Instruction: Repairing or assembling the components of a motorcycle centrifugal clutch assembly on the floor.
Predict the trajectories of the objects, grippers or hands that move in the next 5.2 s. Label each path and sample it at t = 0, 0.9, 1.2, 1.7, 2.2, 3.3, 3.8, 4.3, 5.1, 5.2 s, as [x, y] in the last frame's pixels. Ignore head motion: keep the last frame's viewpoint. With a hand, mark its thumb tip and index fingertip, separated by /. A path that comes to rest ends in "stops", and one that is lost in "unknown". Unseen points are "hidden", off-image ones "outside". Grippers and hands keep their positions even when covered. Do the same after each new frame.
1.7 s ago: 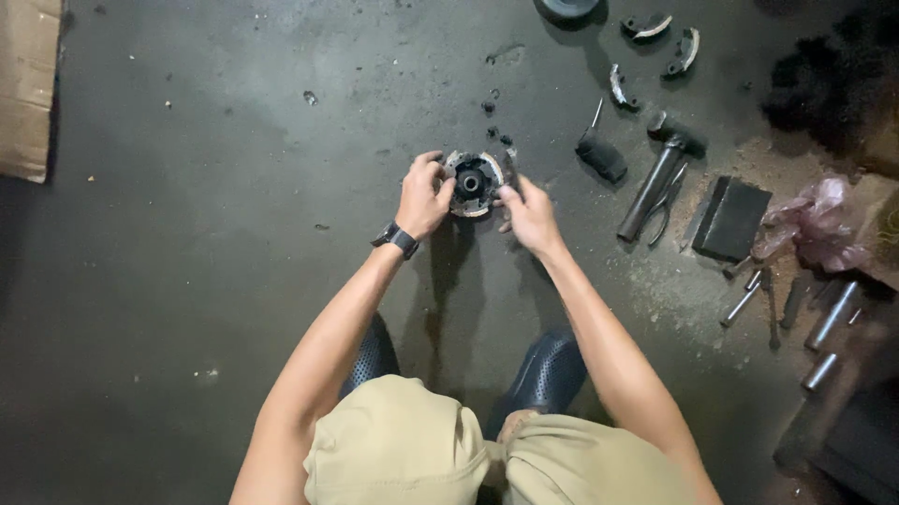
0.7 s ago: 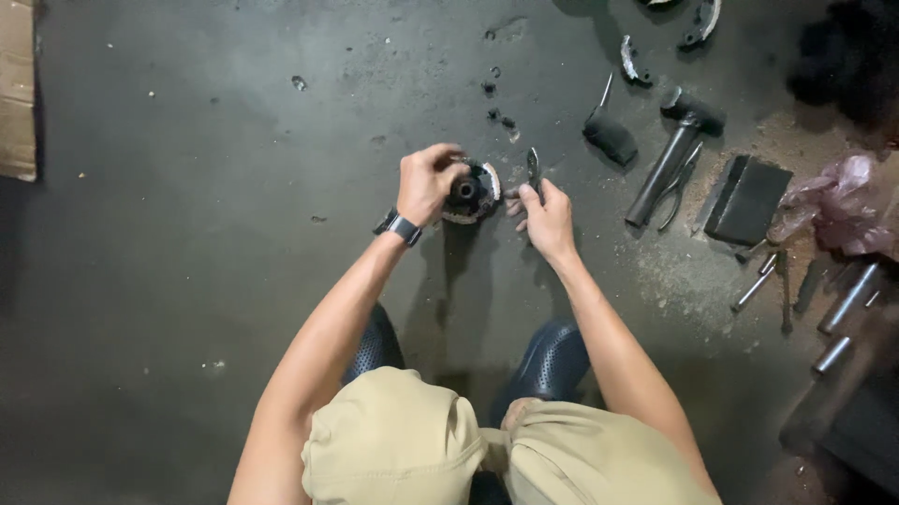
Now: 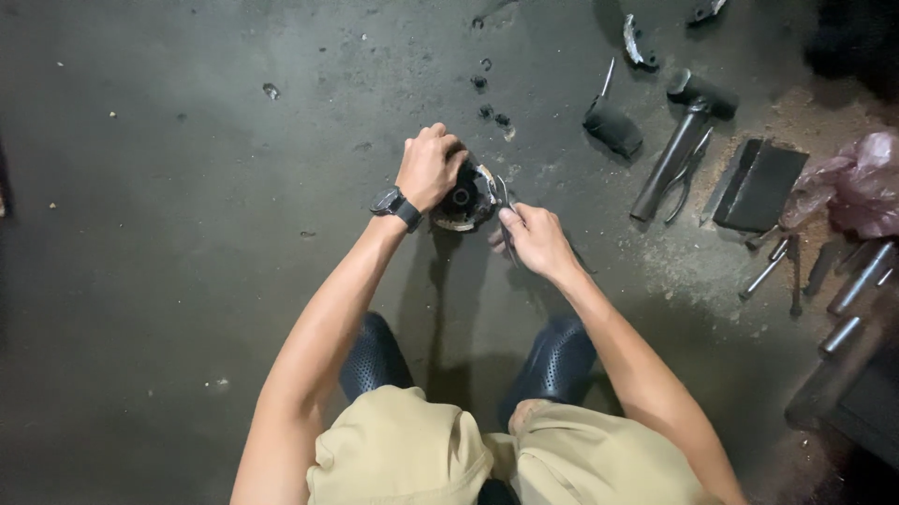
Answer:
steel slip-joint pliers: [504, 201] [487, 193] [487, 189] [487, 185] [487, 182] [473, 156] [563, 108] [542, 139] [502, 156] [499, 161]
small metal retaining clip: [478, 22] [478, 22] [478, 22] [478, 22] [478, 22] [478, 22] [478, 22] [481, 62] [489, 147] [483, 150]
left hand: [462, 154]/[459, 152] [455, 174]/[464, 156] [456, 175]/[463, 157] [458, 174]/[463, 157] [458, 174]/[462, 157] [468, 229]/[441, 158] [444, 115]/[450, 91] [463, 33]/[470, 18] [484, 151]/[477, 140] [482, 154]/[473, 145]
right hand: [503, 209]/[500, 225] [495, 179]/[485, 189] [492, 172]/[486, 192] [493, 170]/[487, 186] [490, 169]/[491, 188] [474, 155]/[479, 162] [551, 128]/[556, 123] [526, 153]/[521, 156] [499, 174]/[506, 190] [494, 176]/[506, 192]

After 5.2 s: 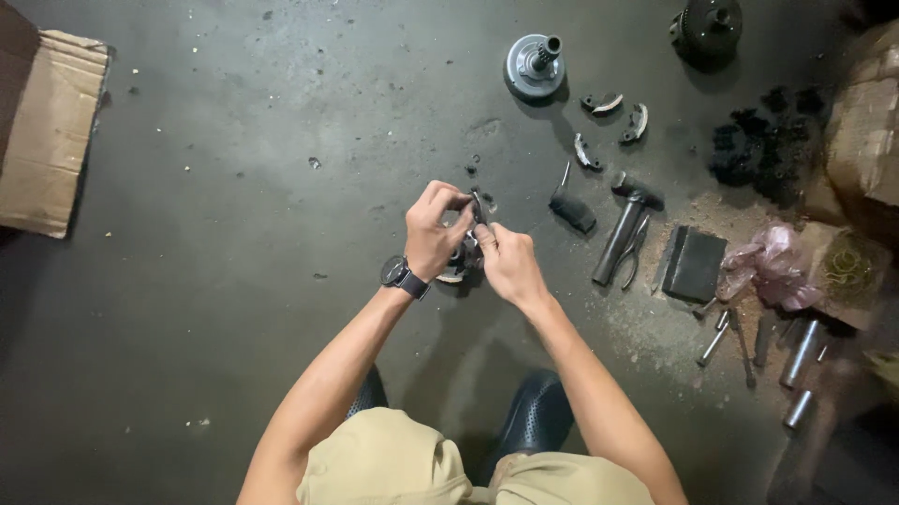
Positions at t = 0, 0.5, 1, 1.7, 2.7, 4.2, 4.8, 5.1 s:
steel slip-joint pliers: [482, 216] [489, 217] [474, 265] [510, 231] [495, 245] [483, 244] stops
left hand: [469, 206]/[464, 198] [479, 214]/[473, 206] [450, 240]/[451, 227] [436, 261]/[429, 258] [463, 238]/[462, 229] stops
right hand: [478, 225]/[488, 242] [489, 225]/[492, 242] [473, 266]/[462, 278] [507, 241]/[504, 251] [495, 252]/[493, 264] [483, 234]/[487, 251] stops

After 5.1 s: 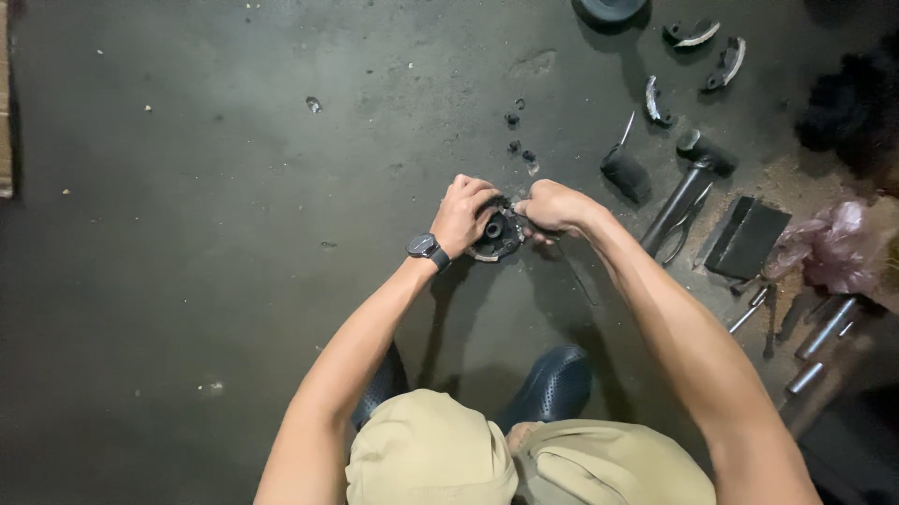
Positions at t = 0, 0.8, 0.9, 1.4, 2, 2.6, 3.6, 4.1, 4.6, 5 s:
steel slip-joint pliers: [521, 215] [521, 218] [522, 219] [520, 216] [540, 166] [531, 156] [509, 210] [607, 186] [564, 186] [517, 199]
small metal retaining clip: [520, 102] [520, 102] [520, 102] [520, 102] [520, 102] [520, 102] [520, 102] [525, 112] [530, 123] [511, 179]
left hand: [492, 209]/[499, 194] [494, 207]/[499, 193] [493, 207]/[498, 193] [494, 208]/[498, 194] [491, 253]/[476, 193] [490, 264]/[472, 195] [491, 260]/[475, 198] [506, 96]/[508, 88] [528, 127]/[521, 119] [507, 187]/[504, 179]
right hand: [516, 207]/[527, 228] [518, 207]/[523, 225] [520, 206]/[523, 226] [517, 209]/[526, 229] [540, 183]/[536, 191] [533, 179]/[530, 186] [509, 211]/[513, 218] [580, 192]/[575, 191] [561, 198]/[542, 203] [522, 216]/[520, 226]

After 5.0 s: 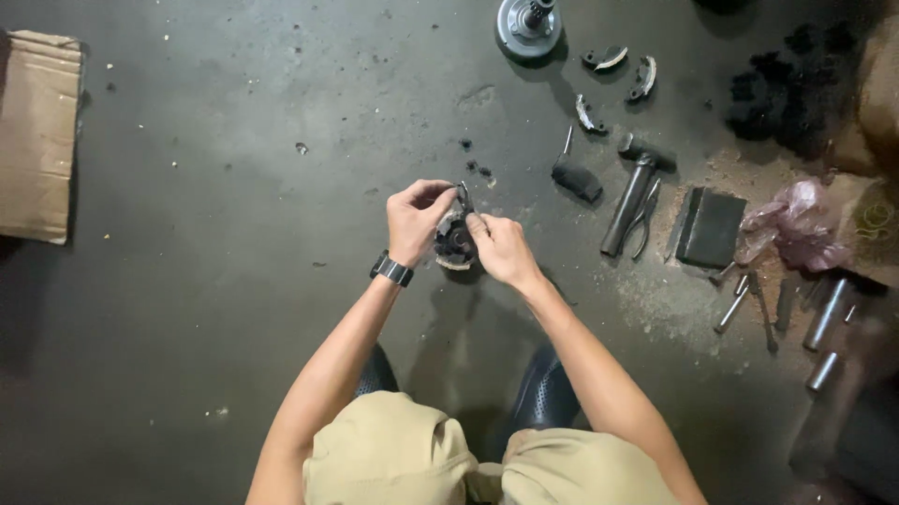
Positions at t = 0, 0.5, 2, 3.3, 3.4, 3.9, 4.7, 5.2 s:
steel slip-joint pliers: [466, 205] [470, 211] [520, 219] [532, 203] [532, 204] [540, 209] [501, 232] [498, 222]
small metal retaining clip: [458, 188] [460, 200] hidden [488, 228] [489, 231] hidden hidden hidden
left hand: [452, 192]/[450, 187] [457, 202]/[451, 198] [453, 216]/[451, 208] [476, 223]/[479, 227] [477, 225]/[481, 232] [463, 207]/[461, 204] stops
right hand: [470, 217]/[475, 230] [473, 220]/[486, 237] [513, 228]/[502, 234] [522, 224]/[510, 226] [521, 225]/[509, 227] [538, 224]/[521, 237] [507, 235]/[493, 247] [504, 221]/[493, 228]

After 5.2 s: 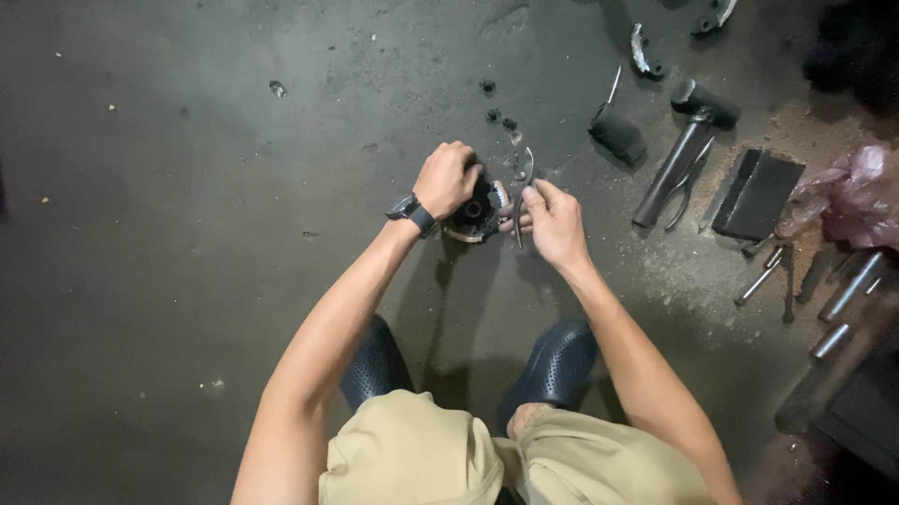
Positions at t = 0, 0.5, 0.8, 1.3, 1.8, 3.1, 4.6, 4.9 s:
steel slip-joint pliers: [521, 189] [506, 202] stops
left hand: [476, 169]/[471, 164] [471, 188]/[477, 172] stops
right hand: [529, 189]/[514, 195] [515, 195]/[505, 207] [508, 192]/[500, 209] stops

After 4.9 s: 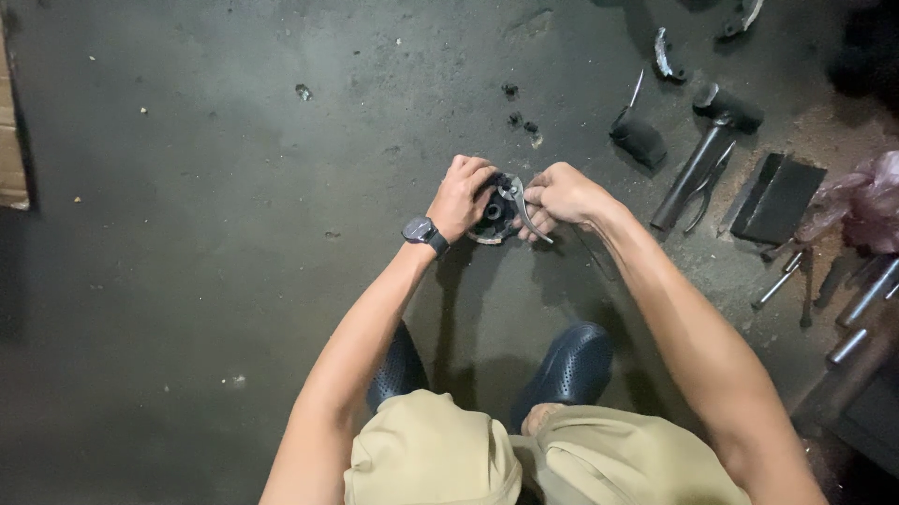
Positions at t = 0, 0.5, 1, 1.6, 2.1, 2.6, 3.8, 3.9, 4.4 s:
round centrifugal clutch assembly: [493, 212] [492, 212] [492, 211] [492, 212] [492, 213] [493, 212] [497, 202] [499, 200] [502, 190]
steel slip-joint pliers: [521, 203] [519, 204] [518, 200] [517, 205] [518, 203] [519, 200] [517, 156] [541, 132] [606, 134]
left hand: [491, 190]/[497, 172] [492, 190]/[498, 173] [490, 191]/[500, 173] [490, 190]/[499, 174] [491, 190]/[499, 173] [492, 189]/[499, 174] [502, 234]/[476, 175] [502, 235]/[476, 178] [492, 191]/[493, 131]
right hand: [528, 190]/[522, 208] [524, 192]/[522, 210] [525, 192]/[523, 209] [524, 196]/[518, 212] [525, 195]/[523, 212] [524, 190]/[524, 209] [530, 161]/[530, 172] [532, 161]/[529, 169] [585, 151]/[586, 147]

